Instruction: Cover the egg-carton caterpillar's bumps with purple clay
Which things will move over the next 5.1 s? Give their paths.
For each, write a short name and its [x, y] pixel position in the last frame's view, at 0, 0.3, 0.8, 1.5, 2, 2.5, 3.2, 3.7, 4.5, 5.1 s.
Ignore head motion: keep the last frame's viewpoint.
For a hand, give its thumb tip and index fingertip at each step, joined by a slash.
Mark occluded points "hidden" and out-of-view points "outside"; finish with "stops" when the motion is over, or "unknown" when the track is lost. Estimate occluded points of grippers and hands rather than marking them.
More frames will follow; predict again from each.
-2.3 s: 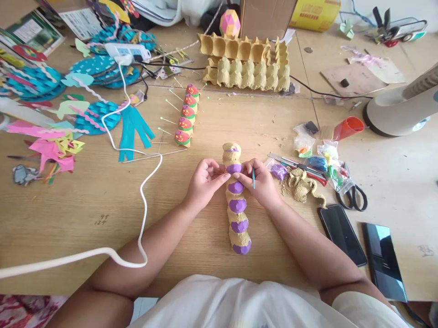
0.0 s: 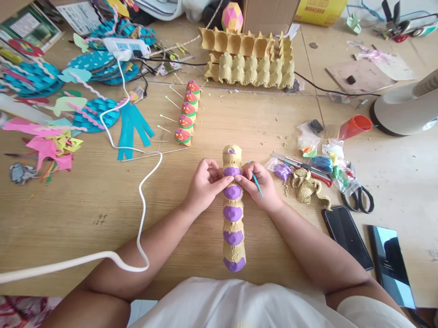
egg-carton caterpillar with purple clay: [233, 207] [235, 209] [235, 208] [236, 207] [235, 209] [235, 209] [230, 209] [228, 211] [226, 217] [228, 218]
thin blue sculpting tool: [257, 183] [257, 183] [256, 184] [258, 184] [261, 182] [261, 182] [259, 185] [256, 187] [257, 172] [256, 173]
left hand: [234, 176]/[216, 170] [234, 177]/[216, 169] [230, 173]/[214, 167] [231, 175]/[214, 169] [228, 173]/[215, 166] [231, 178]/[216, 167] [224, 171]/[215, 167] [214, 158]/[224, 165] [229, 167]/[232, 168] [227, 162]/[229, 165]
right hand: [232, 179]/[251, 180] [233, 178]/[250, 179] [234, 178]/[250, 180] [232, 181]/[251, 183] [237, 177]/[252, 180] [238, 179]/[252, 180] [234, 183]/[250, 183] [228, 188]/[247, 185] [234, 167]/[250, 169] [234, 165]/[251, 170]

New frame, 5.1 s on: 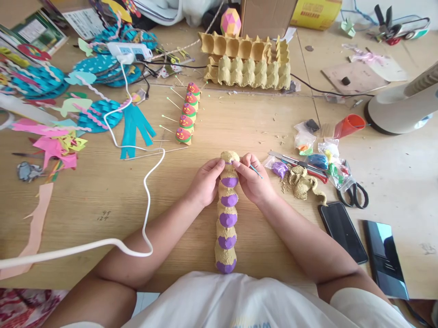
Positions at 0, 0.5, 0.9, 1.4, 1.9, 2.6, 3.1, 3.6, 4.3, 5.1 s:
right hand: [232, 161]/[249, 167] [232, 162]/[249, 166] [235, 161]/[250, 167] [246, 157]/[249, 158] [240, 160]/[243, 165] [239, 160]/[242, 166] [235, 162]/[243, 167] [239, 157]/[244, 166] stops

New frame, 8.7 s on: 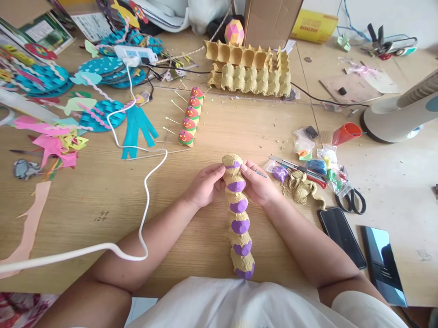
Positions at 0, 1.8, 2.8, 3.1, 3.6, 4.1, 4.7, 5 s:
egg-carton caterpillar with purple clay: [238, 217] [231, 214] [233, 195] [232, 199] [232, 201] [234, 200] stops

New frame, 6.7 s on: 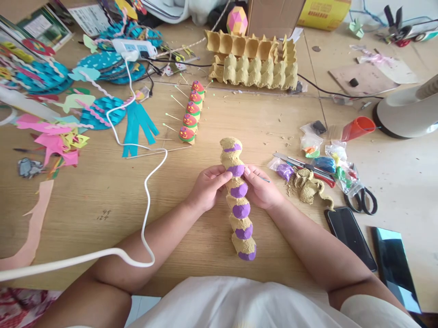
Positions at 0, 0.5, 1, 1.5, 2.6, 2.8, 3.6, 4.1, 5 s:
right hand: [244, 168]/[240, 175] [244, 169]/[239, 176] [244, 168]/[239, 175] [244, 168]/[239, 176] [237, 174]/[239, 162] [235, 175]/[235, 164] [241, 174]/[247, 173] [238, 172]/[244, 174] [239, 170]/[245, 175]

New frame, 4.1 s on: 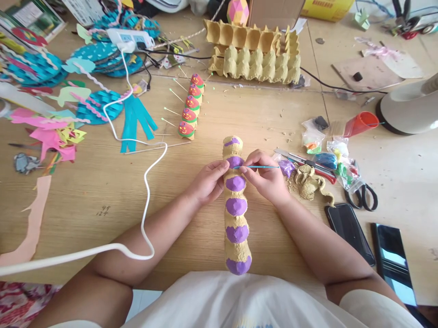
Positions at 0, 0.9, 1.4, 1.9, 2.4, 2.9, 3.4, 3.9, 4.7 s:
right hand: [239, 168]/[245, 170] [240, 166]/[245, 171] [239, 171]/[246, 175] [241, 169]/[249, 176] [240, 169]/[251, 178] [244, 171]/[253, 173] [242, 172]/[251, 175] [246, 167]/[254, 170] [241, 169]/[250, 175]

